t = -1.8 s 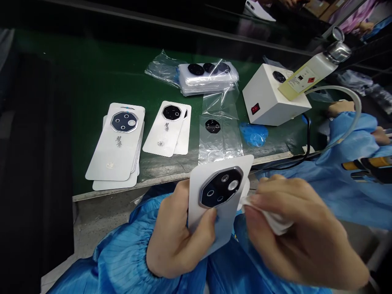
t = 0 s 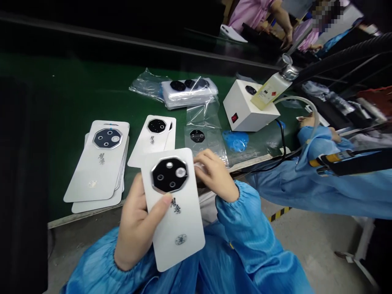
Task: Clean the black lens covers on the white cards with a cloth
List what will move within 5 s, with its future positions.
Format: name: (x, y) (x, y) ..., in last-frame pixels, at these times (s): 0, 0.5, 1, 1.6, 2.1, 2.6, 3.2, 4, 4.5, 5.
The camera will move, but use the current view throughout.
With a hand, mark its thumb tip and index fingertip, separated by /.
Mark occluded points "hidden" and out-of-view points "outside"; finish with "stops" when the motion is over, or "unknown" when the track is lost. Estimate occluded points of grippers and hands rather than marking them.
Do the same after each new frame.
white phone back card: (174, 208) (193, 234) (190, 230) (189, 229) (189, 228) (191, 228) (190, 224) (192, 216) (192, 213) (191, 212)
black round lens cover: (197, 136) (198, 136) (196, 135) (197, 135) (198, 136) (199, 137) (202, 132) (190, 187) stops
left hand: (175, 188)/(169, 172) (190, 208)/(187, 183) (190, 212)/(190, 184) (190, 212)/(188, 184) (191, 209)/(189, 183) (191, 209)/(190, 183) (189, 208)/(188, 185) (180, 192)/(192, 184) (181, 192)/(192, 184) (179, 194)/(188, 179)
right hand: (195, 166)/(192, 164) (198, 144)/(198, 130) (198, 142)/(198, 131) (199, 142)/(199, 131) (200, 143)/(196, 129) (199, 143)/(196, 129) (204, 139)/(204, 127) (194, 205)/(194, 169) (194, 204)/(200, 169) (193, 203)/(199, 169)

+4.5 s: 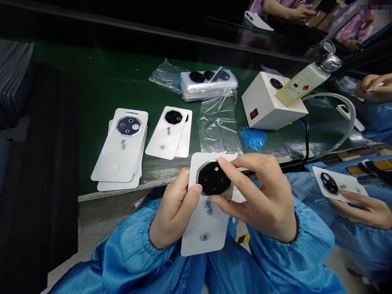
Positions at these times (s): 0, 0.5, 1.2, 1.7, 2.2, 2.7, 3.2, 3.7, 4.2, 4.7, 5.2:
white phone back card: (209, 205) (207, 204) (205, 205) (204, 208) (211, 211) (207, 211) (210, 216) (208, 218) (207, 218) (208, 219) (207, 212)
black round lens cover: (214, 178) (213, 179) (210, 179) (208, 181) (214, 186) (209, 181) (213, 185) (209, 184) (208, 185) (209, 185) (207, 180)
left hand: (198, 183)/(209, 177) (196, 185)/(206, 172) (194, 185)/(203, 173) (189, 181)/(201, 166) (195, 189)/(207, 172) (192, 182)/(203, 169) (195, 185)/(208, 171) (198, 191)/(207, 172) (202, 196)/(208, 179) (202, 197)/(207, 178) (202, 191)/(205, 177)
right hand: (210, 196)/(220, 162) (209, 196)/(219, 162) (206, 200)/(217, 161) (230, 189)/(225, 156) (225, 174)/(229, 180) (224, 177)/(225, 180) (227, 179)/(233, 188) (222, 191)/(218, 196) (225, 190)/(223, 197) (224, 189)/(221, 198) (212, 195)/(212, 195)

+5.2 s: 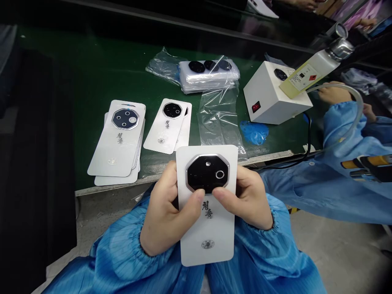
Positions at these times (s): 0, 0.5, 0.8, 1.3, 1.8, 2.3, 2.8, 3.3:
white phone back card: (207, 207) (202, 201) (207, 200) (211, 208) (215, 214) (221, 227) (199, 181) (171, 127)
black round lens cover: (208, 174) (203, 169) (206, 166) (213, 172) (216, 173) (212, 186) (196, 153) (172, 110)
left hand: (202, 186)/(206, 171) (207, 181)/(201, 162) (204, 170)/(204, 158) (207, 168)/(212, 161) (212, 166)/(219, 163) (219, 166)/(222, 177) (173, 148)/(179, 143) (187, 147)/(179, 129)
right hand: (212, 190)/(213, 189) (207, 183)/(211, 183) (222, 170)/(215, 182) (231, 161)/(220, 173) (234, 162)/(225, 176) (225, 172)/(224, 185) (207, 145)/(200, 150) (207, 124)/(205, 116)

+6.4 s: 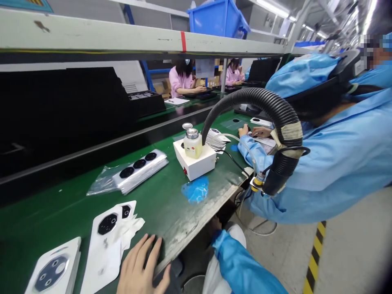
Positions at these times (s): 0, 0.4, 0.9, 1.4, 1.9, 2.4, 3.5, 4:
white cleaning cloth: (129, 229) (129, 229) (123, 231) (128, 225) (111, 227) (127, 242) (115, 239) (115, 239)
white phone back card with bare camera ring: (49, 282) (49, 282) (49, 282) outside outside outside outside outside
left hand: (164, 264)/(160, 241) (163, 269)/(161, 250) (160, 274)/(157, 265) outside/(39, 289) outside/(32, 291) outside/(27, 292) (73, 291)/(67, 273) (136, 251)/(135, 234)

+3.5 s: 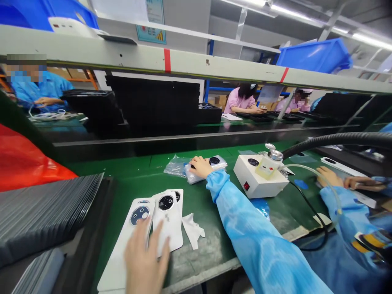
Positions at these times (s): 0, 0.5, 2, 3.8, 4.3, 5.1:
plastic sheet of six black lens covers: (197, 167) (197, 164) (247, 238) (232, 210) (235, 247) (234, 243)
left hand: (166, 241)/(165, 225) (201, 238)/(203, 223) (254, 231)/(259, 239) (239, 264)/(236, 257) outside outside
right hand: (190, 170)/(191, 164) (189, 165)/(190, 160) (260, 224)/(253, 227) (254, 252)/(248, 249) outside/(272, 280) outside/(240, 289)

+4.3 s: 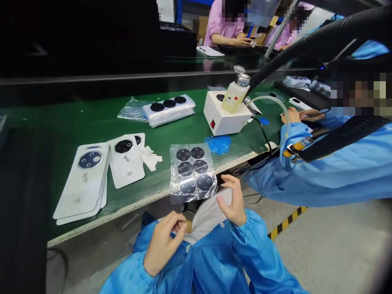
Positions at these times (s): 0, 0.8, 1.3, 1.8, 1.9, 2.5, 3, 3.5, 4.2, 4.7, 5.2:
plastic sheet of six black lens covers: (193, 171) (192, 168) (191, 168) (188, 169) (189, 169) (191, 169) (190, 169) (188, 161) (181, 158) stops
left hand: (183, 220)/(184, 224) (178, 202)/(181, 202) (177, 203)/(181, 201) (183, 201)/(187, 201) (183, 201)/(186, 201) (179, 201)/(183, 200) (181, 201)/(185, 203) (170, 200)/(175, 198) unknown
right hand: (218, 194)/(219, 185) (195, 197)/(192, 194) (179, 204)/(178, 202) (180, 200)/(180, 203) (180, 199)/(181, 202) (180, 200)/(180, 201) (181, 200)/(181, 203) (182, 170)/(183, 175) (169, 162)/(172, 161) unknown

